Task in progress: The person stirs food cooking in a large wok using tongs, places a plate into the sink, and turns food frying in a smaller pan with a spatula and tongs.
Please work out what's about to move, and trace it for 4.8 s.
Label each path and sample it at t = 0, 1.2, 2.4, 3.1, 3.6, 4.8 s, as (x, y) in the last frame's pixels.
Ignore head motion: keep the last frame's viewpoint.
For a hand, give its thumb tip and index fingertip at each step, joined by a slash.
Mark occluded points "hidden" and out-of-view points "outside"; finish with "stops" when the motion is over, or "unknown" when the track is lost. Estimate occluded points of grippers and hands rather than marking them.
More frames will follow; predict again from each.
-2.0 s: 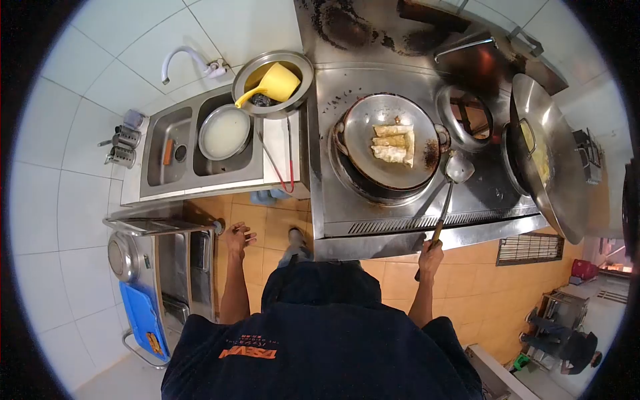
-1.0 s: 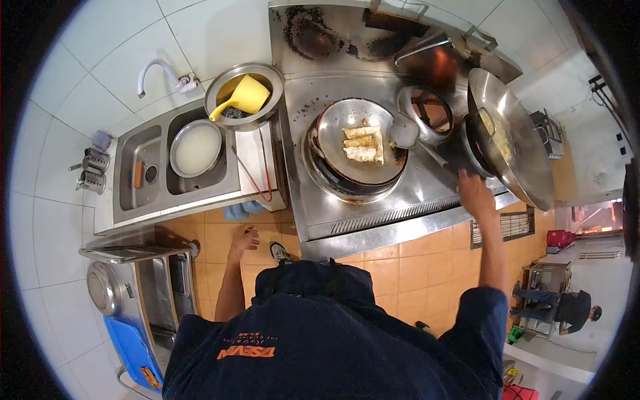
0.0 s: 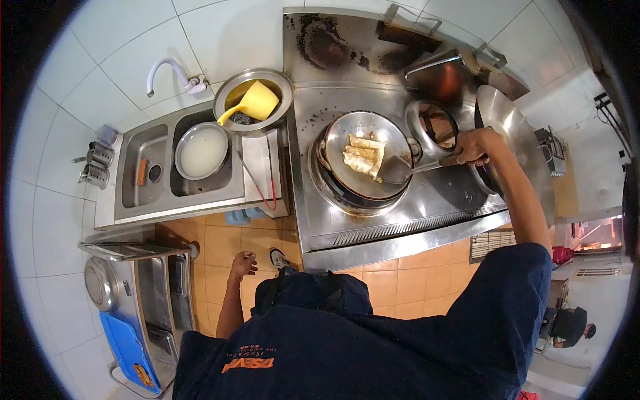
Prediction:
long metal spatula: (422, 167) (413, 180) (418, 174) (409, 185) (422, 189) (437, 187)
red-handled metal tongs: (261, 178) (261, 178) (261, 178) (253, 171) (277, 194) (354, 145)
fried spring roll: (359, 164) (374, 159) stops
fried spring roll: (378, 163) (377, 138) stops
left hand: (255, 254)/(254, 255) (262, 260)/(263, 260) (264, 232)/(257, 230) (268, 190)/(246, 187) (276, 234)/(265, 216) (345, 155)/(324, 155)
right hand: (460, 162)/(469, 163) (437, 210)/(443, 206) (429, 238)/(436, 215) (410, 255)/(420, 237) (415, 253)/(426, 239) (442, 245)/(448, 232)

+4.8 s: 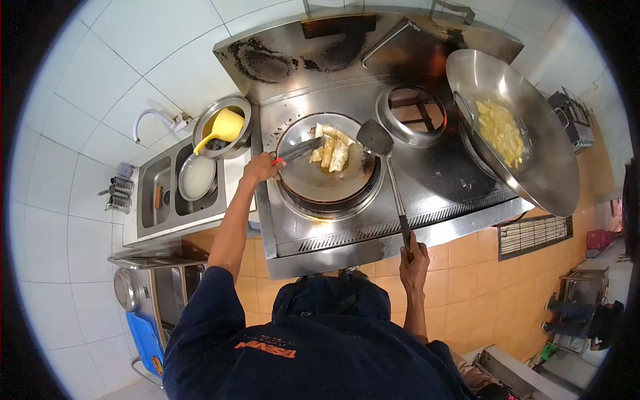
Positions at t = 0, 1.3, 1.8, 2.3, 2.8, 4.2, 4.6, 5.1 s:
long metal spatula: (392, 180) (394, 189) (394, 189) (389, 187) (369, 182) (367, 171) (365, 178) (366, 178)
red-handled metal tongs: (296, 152) (311, 150) (310, 150) (302, 155) (299, 151) (293, 140) (299, 143) (304, 146)
fried spring roll: (317, 145) (331, 147) (334, 147) (332, 146) (324, 145) (310, 138) (317, 144) (320, 146)
left hand: (284, 164)/(268, 167) (297, 156)/(281, 156) (304, 153)/(293, 154) (296, 162)/(283, 163) (287, 161)/(277, 151) (282, 155)/(274, 145) (287, 149)/(286, 133) (289, 154)/(282, 146)
right hand: (406, 250)/(413, 233) (402, 259)/(410, 243) (405, 258)/(413, 242) (403, 253)/(410, 237) (403, 231)/(398, 212) (406, 206)/(395, 188) (401, 215)/(390, 197) (403, 217)/(392, 198)

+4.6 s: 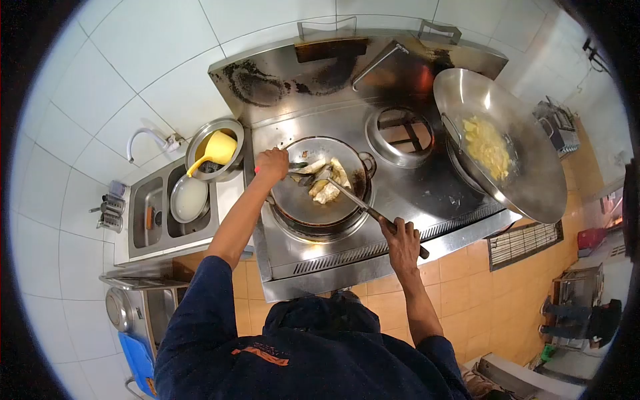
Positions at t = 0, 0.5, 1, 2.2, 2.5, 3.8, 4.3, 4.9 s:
long metal spatula: (358, 201) (359, 202) (362, 201) (364, 163) (361, 161) (365, 192) (344, 188) (341, 197)
red-handled metal tongs: (293, 168) (297, 171) (293, 166) (285, 190) (289, 184) (271, 194) (277, 200) (272, 202)
fried spring roll: (310, 168) (313, 170) (308, 159) (304, 174) (301, 177) (300, 173) (292, 175) (279, 182)
left hand: (281, 173)/(280, 158) (283, 178)/(276, 170) (275, 182)/(272, 177) (274, 210)/(268, 195) (279, 202)/(275, 191) (260, 197)/(271, 203) (273, 206)/(272, 219) (269, 213)/(265, 221)
right hand: (394, 235)/(383, 219) (396, 237)/(385, 220) (404, 239)/(392, 222) (408, 196)/(400, 178) (403, 186)/(398, 170) (394, 241)/(396, 223) (366, 227)/(368, 213) (369, 237)/(370, 220)

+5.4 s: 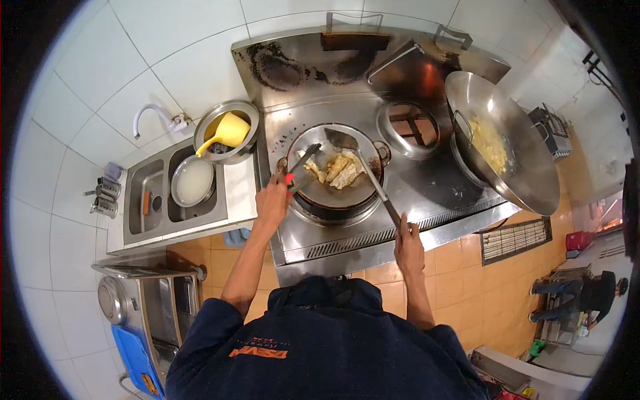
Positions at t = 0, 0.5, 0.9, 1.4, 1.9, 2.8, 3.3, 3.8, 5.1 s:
long metal spatula: (372, 178) (376, 193) (401, 197) (400, 208) (397, 212) (384, 217) stops
red-handled metal tongs: (300, 167) (295, 189) (303, 188) (314, 188) (335, 189) (317, 171) (318, 165) (343, 169) (348, 177)
fried spring roll: (315, 169) (315, 169) (315, 169) (315, 169) (315, 169) (304, 170) (305, 167) (306, 163) (318, 157)
fried spring roll: (346, 176) (346, 176) (346, 176) (346, 176) (346, 176) (346, 176) (346, 176) (346, 176) (331, 167)
left hand: (288, 199)/(282, 177) (300, 214)/(282, 202) (306, 218)/(294, 211) (316, 218)/(304, 213) (344, 220)/(327, 210) (253, 247)/(251, 248) (260, 250)/(256, 248) (272, 232)/(269, 224) (270, 248)/(266, 244)
right hand: (400, 233)/(403, 217) (388, 249)/(393, 236) (397, 249)/(401, 240) (392, 249)/(399, 245) (391, 240)/(401, 237) (332, 192)/(344, 183) (332, 183)/(335, 181) (348, 171)/(351, 179) (371, 194)/(367, 180)

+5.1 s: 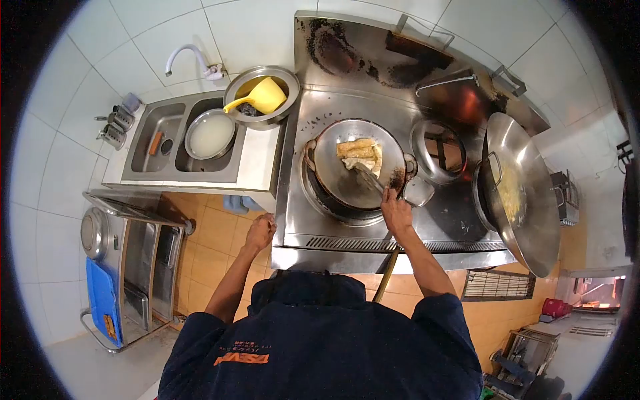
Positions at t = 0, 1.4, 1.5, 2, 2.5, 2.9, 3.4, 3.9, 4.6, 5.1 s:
red-handled metal tongs: (372, 180) (390, 221) (390, 219) (392, 201) (383, 188) (348, 169) (344, 165) (361, 202) (373, 163) (358, 153)
fried spring roll: (358, 164) (349, 168) (349, 168) (349, 168) (349, 168) (345, 161) (340, 156) (344, 176) stops
fried spring roll: (377, 158) (374, 184) (372, 184) (371, 184) (370, 176) stops
left hand: (273, 226)/(270, 220) (274, 233)/(274, 230) (275, 233)/(274, 229) (273, 231)/(271, 228) (272, 235)/(271, 231) (271, 237)/(270, 235) (272, 237)/(270, 234) (275, 236)/(273, 233) (272, 239)/(270, 236) (268, 238)/(266, 236)
right hand: (389, 203)/(390, 189) (393, 229)/(390, 232) (391, 228)/(388, 235) (401, 224)/(407, 218) (384, 207)/(389, 199) (352, 194)/(358, 191) (354, 195)/(359, 184) (363, 208)/(359, 215) (403, 162)/(398, 151) (379, 134)/(369, 130)

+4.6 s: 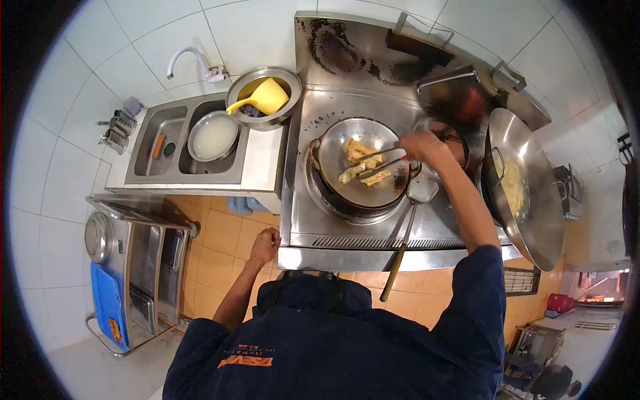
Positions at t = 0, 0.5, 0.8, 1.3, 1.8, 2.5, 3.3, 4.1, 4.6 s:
red-handled metal tongs: (378, 161) (362, 151) (365, 149) (374, 141) (390, 197) (373, 173) (365, 170) (371, 179) (372, 169)
fried spring roll: (360, 157) (360, 157) (360, 157) (360, 157) (360, 157) (357, 162) (347, 151) (353, 160) (353, 160)
fried spring roll: (351, 173) (348, 174) (348, 176) (338, 147) (358, 179) stops
left hand: (278, 239)/(276, 236) (274, 238)/(273, 236) (275, 240)/(274, 238) (279, 234)/(277, 232) (280, 239)/(279, 236) (269, 244)/(267, 241) stops
right hand: (408, 159)/(402, 149) (383, 132)/(373, 129) (380, 132)/(374, 129) (404, 148)/(398, 139) (415, 221)/(413, 205) (384, 198)/(386, 193) (369, 189)/(369, 190) (372, 195)/(370, 201) (375, 184)/(379, 189)

